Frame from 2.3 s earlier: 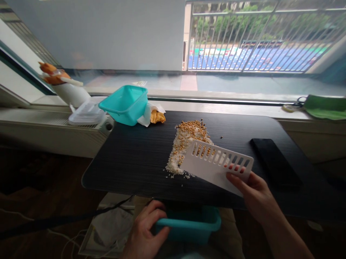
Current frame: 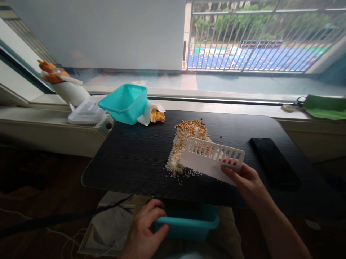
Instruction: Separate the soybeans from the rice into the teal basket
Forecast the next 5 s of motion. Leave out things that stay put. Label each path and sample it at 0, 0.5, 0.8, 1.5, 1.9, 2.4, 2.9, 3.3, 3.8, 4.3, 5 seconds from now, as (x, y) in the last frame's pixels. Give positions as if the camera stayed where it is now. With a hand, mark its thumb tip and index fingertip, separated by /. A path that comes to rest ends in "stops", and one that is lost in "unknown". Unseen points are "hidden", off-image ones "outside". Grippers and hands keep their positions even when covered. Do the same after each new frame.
white slotted plastic scraper: (212, 160) (216, 166) (215, 168) (207, 187) (208, 180) (213, 165) (218, 176) (215, 193) (213, 177) (223, 166) (227, 174)
right hand: (223, 166)/(222, 162) (227, 173)/(224, 169) (228, 174)/(225, 170) (223, 187)/(219, 183) (221, 187)/(219, 182) (225, 174)/(223, 168) (230, 184)/(228, 180) (231, 197)/(225, 193) (218, 189)/(216, 183) (231, 177)/(229, 171) (236, 183)/(233, 178)

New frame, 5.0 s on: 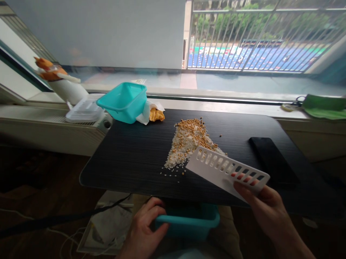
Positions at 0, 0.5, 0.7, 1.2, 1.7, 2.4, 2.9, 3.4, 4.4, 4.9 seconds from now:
white slotted plastic scraper: (226, 173) (224, 194) (226, 184) (220, 160) (217, 164) (218, 178) (213, 161) (217, 168) (189, 195) (210, 177)
right hand: (235, 182)/(232, 177) (238, 200)/(233, 195) (239, 191)/(235, 185) (230, 168)/(229, 164) (228, 172)/(225, 168) (231, 184)/(227, 179) (223, 170)/(222, 165) (227, 177)/(225, 171) (201, 209)/(191, 198) (217, 193)/(212, 182)

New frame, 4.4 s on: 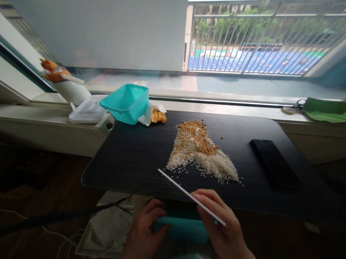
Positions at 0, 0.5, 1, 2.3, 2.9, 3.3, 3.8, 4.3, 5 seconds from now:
white slotted plastic scraper: (191, 196) (212, 179) (218, 176) (211, 161) (202, 159) (199, 160) (192, 168) (194, 185) (215, 162)
teal plastic basket: (187, 223) (186, 221) (183, 221) (171, 218) (175, 218) (175, 220) (167, 218) (163, 217) (177, 221)
left hand: (164, 221)/(168, 222) (164, 218)/(167, 220) (160, 219)/(163, 222) (150, 217)/(152, 220) (153, 218)/(156, 220) (153, 219)/(157, 220) (146, 217)/(149, 219) (145, 215)/(145, 220) (154, 220)/(158, 222)
right hand: (203, 211)/(194, 200) (219, 194)/(214, 183) (227, 186)/(224, 180) (218, 173)/(214, 167) (212, 166)/(208, 164) (210, 167)/(206, 166) (203, 176)/(198, 173) (206, 189)/(200, 186) (225, 170)/(221, 164)

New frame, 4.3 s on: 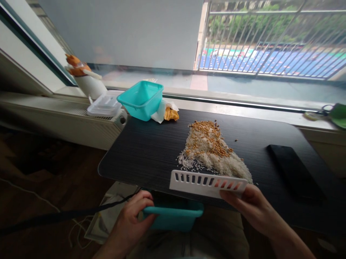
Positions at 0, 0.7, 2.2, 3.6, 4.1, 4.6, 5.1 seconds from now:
white slotted plastic scraper: (208, 185) (230, 164) (217, 193) (236, 165) (225, 165) (229, 172) (228, 174)
teal plastic basket: (173, 213) (187, 219) (186, 219) (199, 224) (196, 224) (194, 224) (192, 222)
left hand: (155, 209)/(155, 214) (164, 215)/(167, 218) (165, 215)/(168, 219) (175, 222)/(180, 225) (171, 219)/(177, 222) (170, 218)/(174, 221) (168, 217)/(173, 220)
right hand: (221, 191)/(214, 186) (241, 173)/(236, 167) (233, 200)/(224, 194) (249, 174)/(241, 168) (241, 175)/(233, 170) (244, 181)/(235, 174) (243, 183)/(234, 176)

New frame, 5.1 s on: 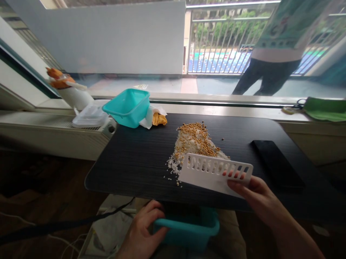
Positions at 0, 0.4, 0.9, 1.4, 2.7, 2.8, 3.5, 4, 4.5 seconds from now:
white slotted plastic scraper: (215, 174) (208, 179) (207, 178) (214, 161) (183, 188) (186, 190) (239, 172) (227, 166) (223, 168)
teal plastic basket: (185, 227) (184, 226) (183, 226) (182, 226) (158, 219) (155, 219) (196, 229) (194, 229) (193, 229)
left hand: (161, 225)/(166, 227) (161, 224)/(165, 226) (161, 223)/(164, 226) (160, 223)/(164, 224) (138, 220)/(138, 222) (137, 219)/(136, 223) (170, 228)/(176, 231) (168, 228)/(173, 230) (167, 228)/(173, 231)
right hand: (227, 181)/(221, 175) (221, 185)/(214, 180) (222, 183)/(217, 178) (225, 169)/(221, 163) (196, 191)/(190, 190) (198, 195)/(191, 194) (246, 182)/(243, 177) (236, 175)/(231, 169) (234, 178)/(228, 172)

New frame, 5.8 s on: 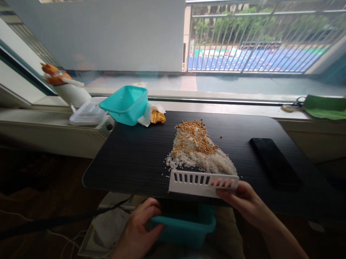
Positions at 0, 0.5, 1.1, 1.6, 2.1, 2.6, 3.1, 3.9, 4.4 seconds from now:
white slotted plastic scraper: (203, 184) (214, 153) (203, 148) (199, 152) (173, 165) (160, 193) (153, 203) (229, 165) (206, 157)
teal plastic basket: (182, 223) (179, 223) (184, 223) (181, 221) (147, 215) (142, 215) (150, 217) (184, 222) (185, 223)
left hand: (159, 222)/(163, 224) (158, 220)/(161, 223) (159, 222)/(164, 224) (153, 223)/(156, 226) (126, 218)/(127, 220) (123, 218)/(123, 221) (133, 218)/(137, 219) (161, 220)/(164, 224) (159, 223)/(165, 226)
right hand: (217, 190)/(211, 187) (222, 161)/(219, 157) (213, 156)/(209, 151) (211, 160)/(206, 155) (183, 170)/(178, 170) (173, 197)/(164, 195) (173, 216)/(155, 202) (232, 182)/(230, 172) (214, 169)/(210, 161)

